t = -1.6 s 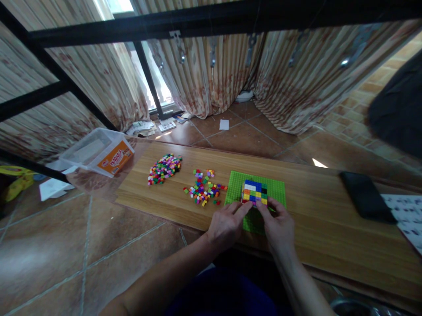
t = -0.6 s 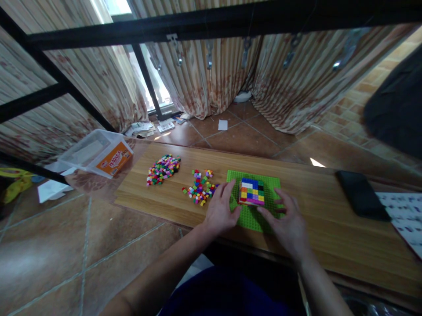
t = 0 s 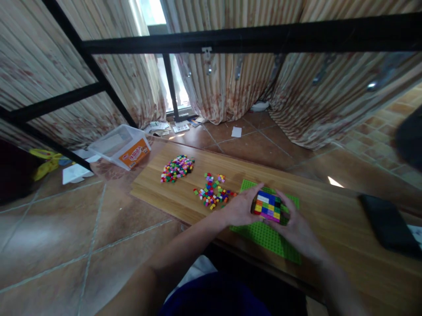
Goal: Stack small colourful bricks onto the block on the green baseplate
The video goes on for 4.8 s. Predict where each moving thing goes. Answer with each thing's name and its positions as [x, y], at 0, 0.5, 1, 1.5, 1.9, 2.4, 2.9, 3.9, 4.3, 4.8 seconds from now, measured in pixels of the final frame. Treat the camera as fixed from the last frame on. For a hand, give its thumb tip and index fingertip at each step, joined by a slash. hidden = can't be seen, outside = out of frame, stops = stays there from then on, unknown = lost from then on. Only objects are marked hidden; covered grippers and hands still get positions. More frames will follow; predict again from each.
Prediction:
small pale lavender-blue brick: hidden hidden hidden hidden hidden [213, 183] [213, 203] [224, 226] [232, 222] [227, 217]
left hand: [266, 221]/[267, 184] [211, 219]/[215, 201] [215, 211]/[202, 187] [213, 205]/[206, 182] [207, 203]/[204, 185] [208, 203]/[204, 186] [212, 198]/[215, 200] [224, 225]/[223, 227] [221, 218]/[221, 220] [201, 203]/[206, 202]
right hand: [266, 218]/[276, 192] [269, 216]/[285, 194] [227, 211]/[227, 205] [220, 199]/[217, 196] [210, 178]/[212, 178] [214, 184]/[212, 183] [216, 206]/[211, 195] [222, 228]/[221, 229] [231, 225]/[231, 223] [223, 221]/[225, 221]

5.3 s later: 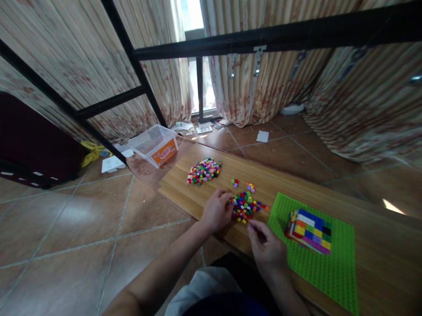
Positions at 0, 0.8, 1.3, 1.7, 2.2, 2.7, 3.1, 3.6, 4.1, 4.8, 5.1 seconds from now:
small pale lavender-blue brick: [251, 226] [252, 222] [247, 218] [254, 233] [259, 251] [283, 243] [284, 245] [295, 250] [301, 235] stops
left hand: [231, 206]/[235, 199] [233, 203]/[234, 202] [251, 219]/[250, 218] [260, 234]/[258, 234] [259, 246]/[253, 247] [240, 206]/[242, 208] [240, 203]/[245, 200] [294, 253]/[301, 258] [299, 235]/[301, 237] [300, 236]/[297, 236] [302, 235]/[297, 234]
right hand: [251, 227]/[249, 223] [253, 225]/[249, 221] [247, 225]/[246, 214] [252, 238]/[249, 229] [260, 255]/[255, 248] [283, 247]/[282, 237] [288, 248]/[283, 238] [299, 254]/[300, 250] [347, 260]/[342, 255] [323, 240]/[335, 235] [309, 235]/[330, 226]

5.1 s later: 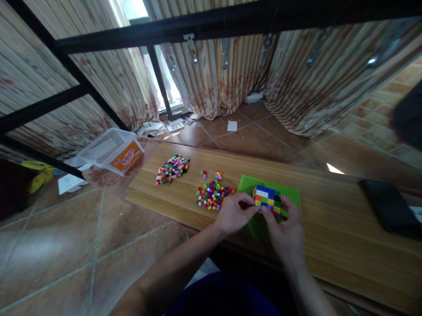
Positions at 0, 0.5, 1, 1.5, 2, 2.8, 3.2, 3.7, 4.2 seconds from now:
left hand: [259, 209]/[256, 209] [257, 208]/[256, 207] [247, 189]/[250, 183] [262, 193]/[260, 180] [249, 197]/[246, 183] [191, 209]/[197, 206] [197, 209]/[200, 200] [193, 198]/[199, 191] [194, 197]/[199, 191]
right hand: [264, 207]/[280, 196] [262, 206]/[277, 195] [298, 200]/[298, 189] [277, 193]/[272, 184] [283, 192]/[278, 183] [252, 177]/[255, 169] [252, 200]/[257, 187] [219, 213]/[220, 207] [222, 219]/[221, 216]

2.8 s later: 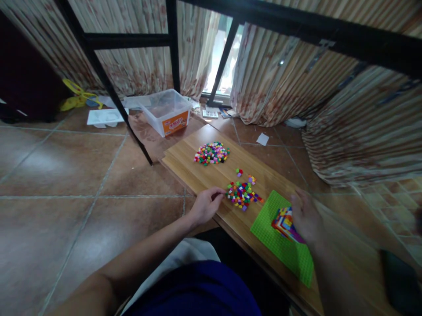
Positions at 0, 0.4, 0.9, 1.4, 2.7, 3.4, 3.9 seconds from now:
small purple brick: [245, 208] [245, 208] [244, 208] [249, 216] [296, 210] stops
left hand: [222, 196]/[227, 195] [225, 198]/[230, 192] [224, 187]/[232, 183] [225, 187]/[232, 183] [298, 206]/[300, 211] [301, 211]/[300, 214] [303, 211]/[300, 215]
right hand: [293, 196]/[293, 189] [282, 215]/[287, 206] [246, 212]/[246, 206] [249, 218]/[247, 215] [301, 214]/[296, 210] [301, 212]/[303, 204] [302, 210]/[297, 206]

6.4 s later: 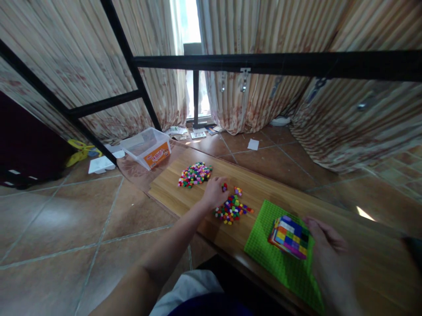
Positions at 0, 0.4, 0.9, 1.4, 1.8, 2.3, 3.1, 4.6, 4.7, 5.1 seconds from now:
small lilac brick: [224, 188] [231, 195] [244, 210] [271, 235] [279, 239] [281, 243] [298, 228] [283, 219] stops
left hand: [226, 191]/[227, 180] [226, 191]/[230, 191] [245, 208]/[246, 206] [270, 234]/[274, 232] [284, 242]/[281, 247] [285, 244]/[279, 253] [277, 225]/[277, 230] [280, 227]/[286, 219] stops

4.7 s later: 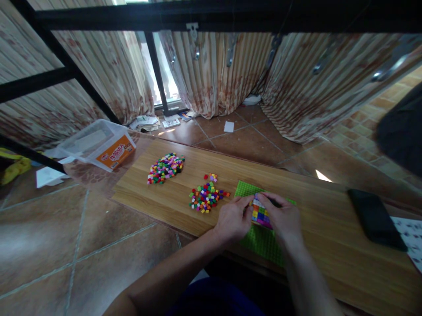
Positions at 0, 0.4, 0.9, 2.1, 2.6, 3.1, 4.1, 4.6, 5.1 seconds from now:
small lime green brick: hidden hidden [233, 217] [262, 224] [267, 227] [264, 197] stops
left hand: [252, 207]/[258, 197] [252, 208]/[258, 198] [222, 189]/[244, 195] [268, 227]/[266, 234] [267, 223]/[265, 230] [254, 190]/[258, 188] [263, 196]/[261, 189] [206, 185]/[215, 182] [208, 187]/[214, 187]
right hand: [259, 194]/[259, 194] [258, 194]/[258, 194] [275, 215]/[271, 210] [266, 235]/[262, 225] [270, 233]/[265, 222] [265, 200]/[263, 195] [263, 200]/[262, 196] [287, 219]/[286, 216] [289, 231]/[287, 226]

